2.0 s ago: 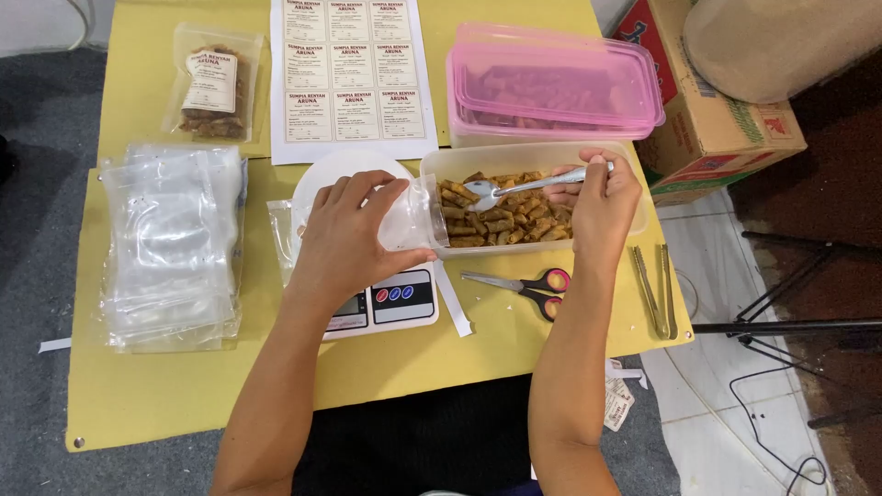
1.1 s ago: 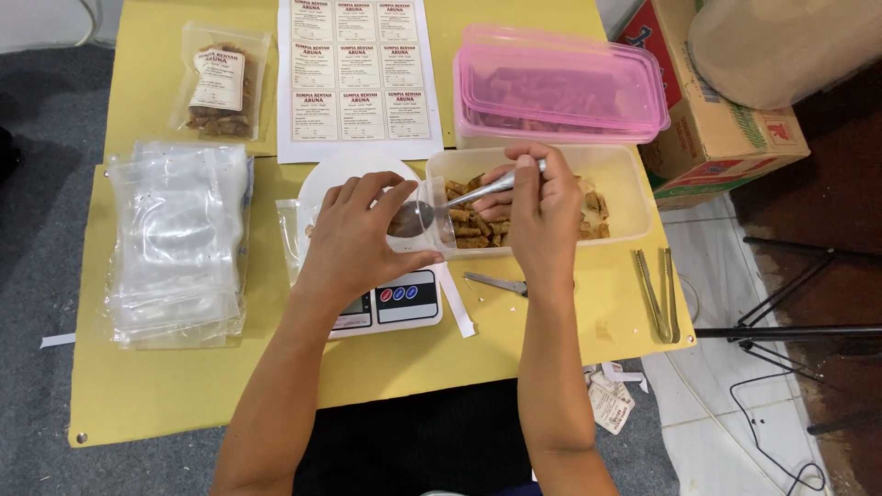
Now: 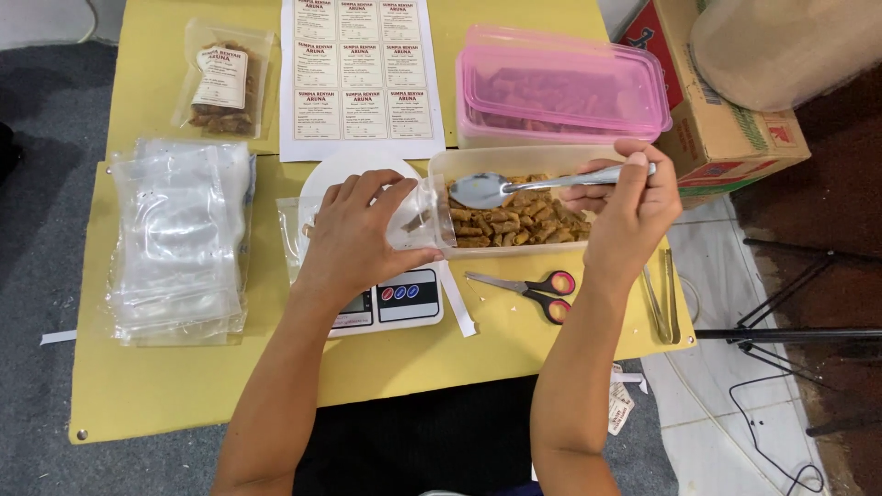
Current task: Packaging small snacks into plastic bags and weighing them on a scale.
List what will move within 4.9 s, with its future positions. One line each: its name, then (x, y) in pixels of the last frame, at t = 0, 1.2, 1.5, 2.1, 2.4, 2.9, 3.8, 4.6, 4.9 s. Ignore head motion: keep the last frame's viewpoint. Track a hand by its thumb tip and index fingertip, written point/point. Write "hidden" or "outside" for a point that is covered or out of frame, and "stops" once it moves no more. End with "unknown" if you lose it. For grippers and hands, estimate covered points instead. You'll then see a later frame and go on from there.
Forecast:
metal spoon: (549, 183) (513, 193) (512, 195) (511, 191) (536, 186) (567, 183) (486, 200) (453, 207) (460, 205)
right hand: (646, 160)/(624, 147) (588, 154)/(569, 152) (579, 160)/(561, 154) (580, 161)/(561, 156) (609, 162)/(592, 155) (652, 155)/(636, 148) (564, 146)/(545, 136) (510, 185)/(494, 183) (526, 182)/(506, 180)

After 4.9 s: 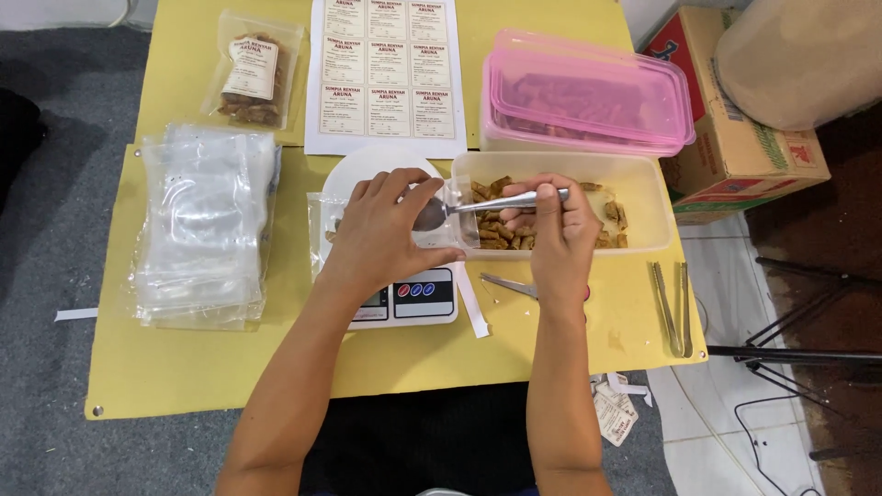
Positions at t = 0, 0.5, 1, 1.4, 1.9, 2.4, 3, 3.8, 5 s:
metal spoon: (485, 205) (489, 209) (451, 213) (437, 221) (448, 214) (446, 218) (489, 209) (565, 179) (561, 181)
right hand: (553, 186)/(533, 183) (555, 191)/(537, 186) (506, 208)/(491, 201) (497, 211)/(485, 205) (512, 203)/(503, 196) (509, 203)/(499, 196) (548, 198)/(537, 189) (636, 163)/(626, 148) (628, 162)/(617, 156)

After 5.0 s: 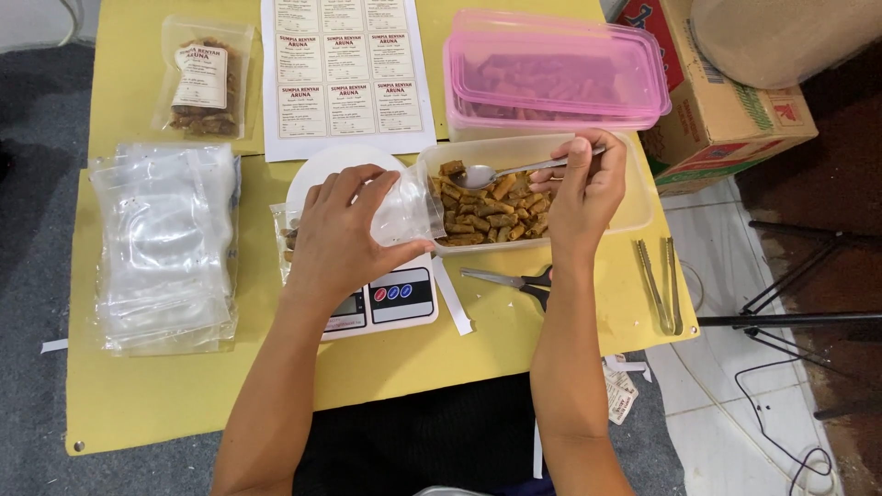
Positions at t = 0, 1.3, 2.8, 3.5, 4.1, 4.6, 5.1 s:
metal spoon: (526, 168) (526, 181) (515, 166) (515, 173) (525, 178) (521, 174) (512, 181)
right hand: (593, 143)/(583, 136) (604, 147)/(588, 140) (581, 144)/(559, 142) (579, 150)/(558, 143) (596, 155)/(580, 141) (588, 145)/(570, 138) (574, 144)/(554, 140)

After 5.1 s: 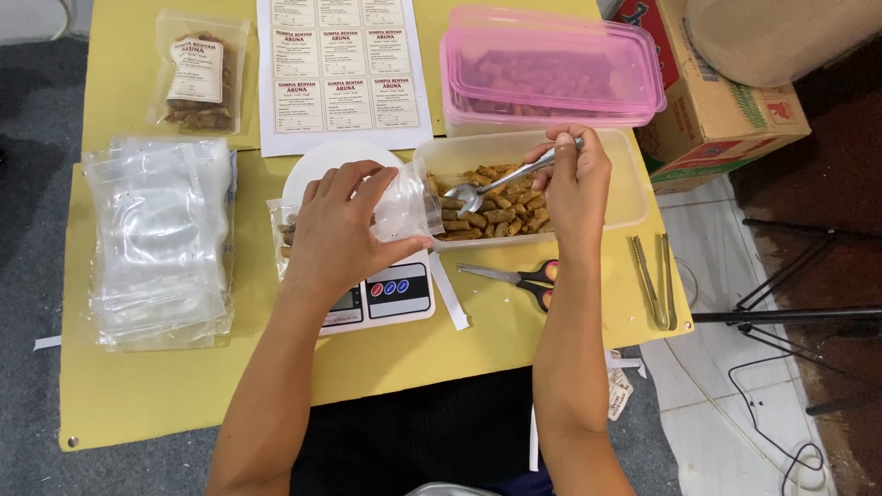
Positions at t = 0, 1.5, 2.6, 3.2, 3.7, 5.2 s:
metal spoon: (509, 176) (455, 185) (532, 165) (518, 179) (521, 182) (472, 182)
right hand: (570, 139)/(550, 135) (523, 139)/(504, 131) (628, 125)/(611, 110) (583, 137)/(561, 140) (589, 142)/(569, 141) (545, 128)/(521, 122)

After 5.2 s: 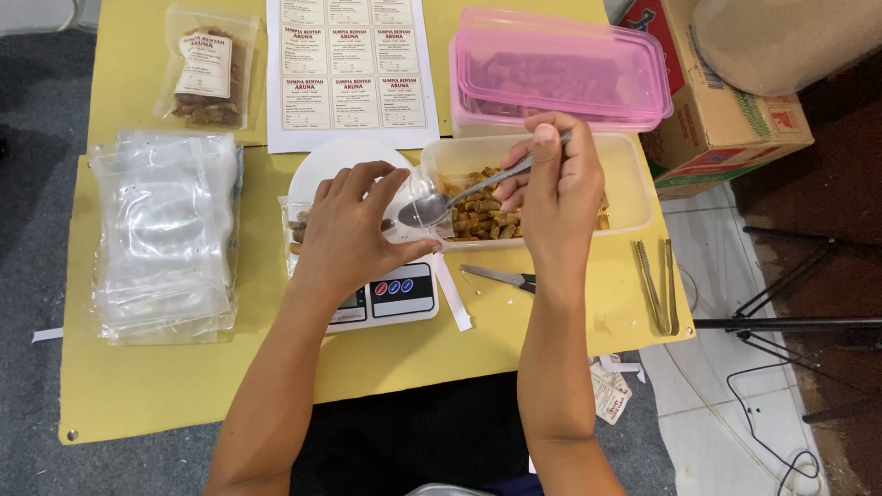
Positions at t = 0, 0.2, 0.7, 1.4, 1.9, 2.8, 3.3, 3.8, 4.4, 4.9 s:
metal spoon: (482, 183) (449, 189) (529, 166) (506, 166) (504, 180) (517, 190) (535, 177) (524, 172) (490, 176) (451, 178)
right hand: (558, 131)/(533, 125) (501, 138)/(481, 138) (627, 128)/(602, 117) (568, 139)/(550, 134) (566, 142)/(544, 142) (575, 147)/(553, 149) (604, 144)/(585, 140) (604, 131)/(580, 127) (569, 128)/(547, 119) (515, 142)/(495, 140)

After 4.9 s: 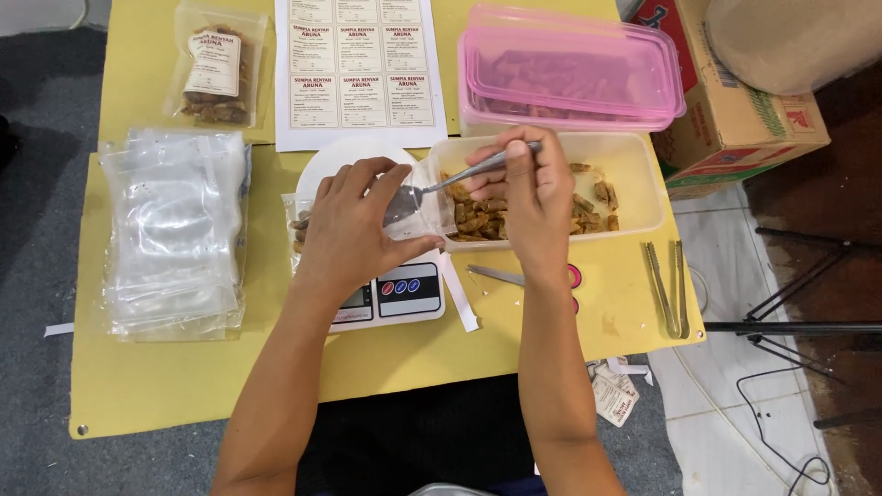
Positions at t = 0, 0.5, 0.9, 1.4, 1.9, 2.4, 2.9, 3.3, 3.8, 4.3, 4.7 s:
metal spoon: (458, 178) (437, 189) (437, 194) (434, 191) (554, 159) (539, 152) (542, 160) (532, 163) (519, 167) (521, 170) (536, 175)
right hand: (524, 141)/(503, 139) (494, 156)/(470, 151) (487, 168)/(464, 163) (491, 155)/(468, 159) (644, 125)/(622, 112) (599, 128)/(575, 125) (610, 130)/(586, 131) (605, 133)/(583, 131) (579, 135)/(559, 134) (593, 139)/(575, 134) (605, 138)/(586, 133)

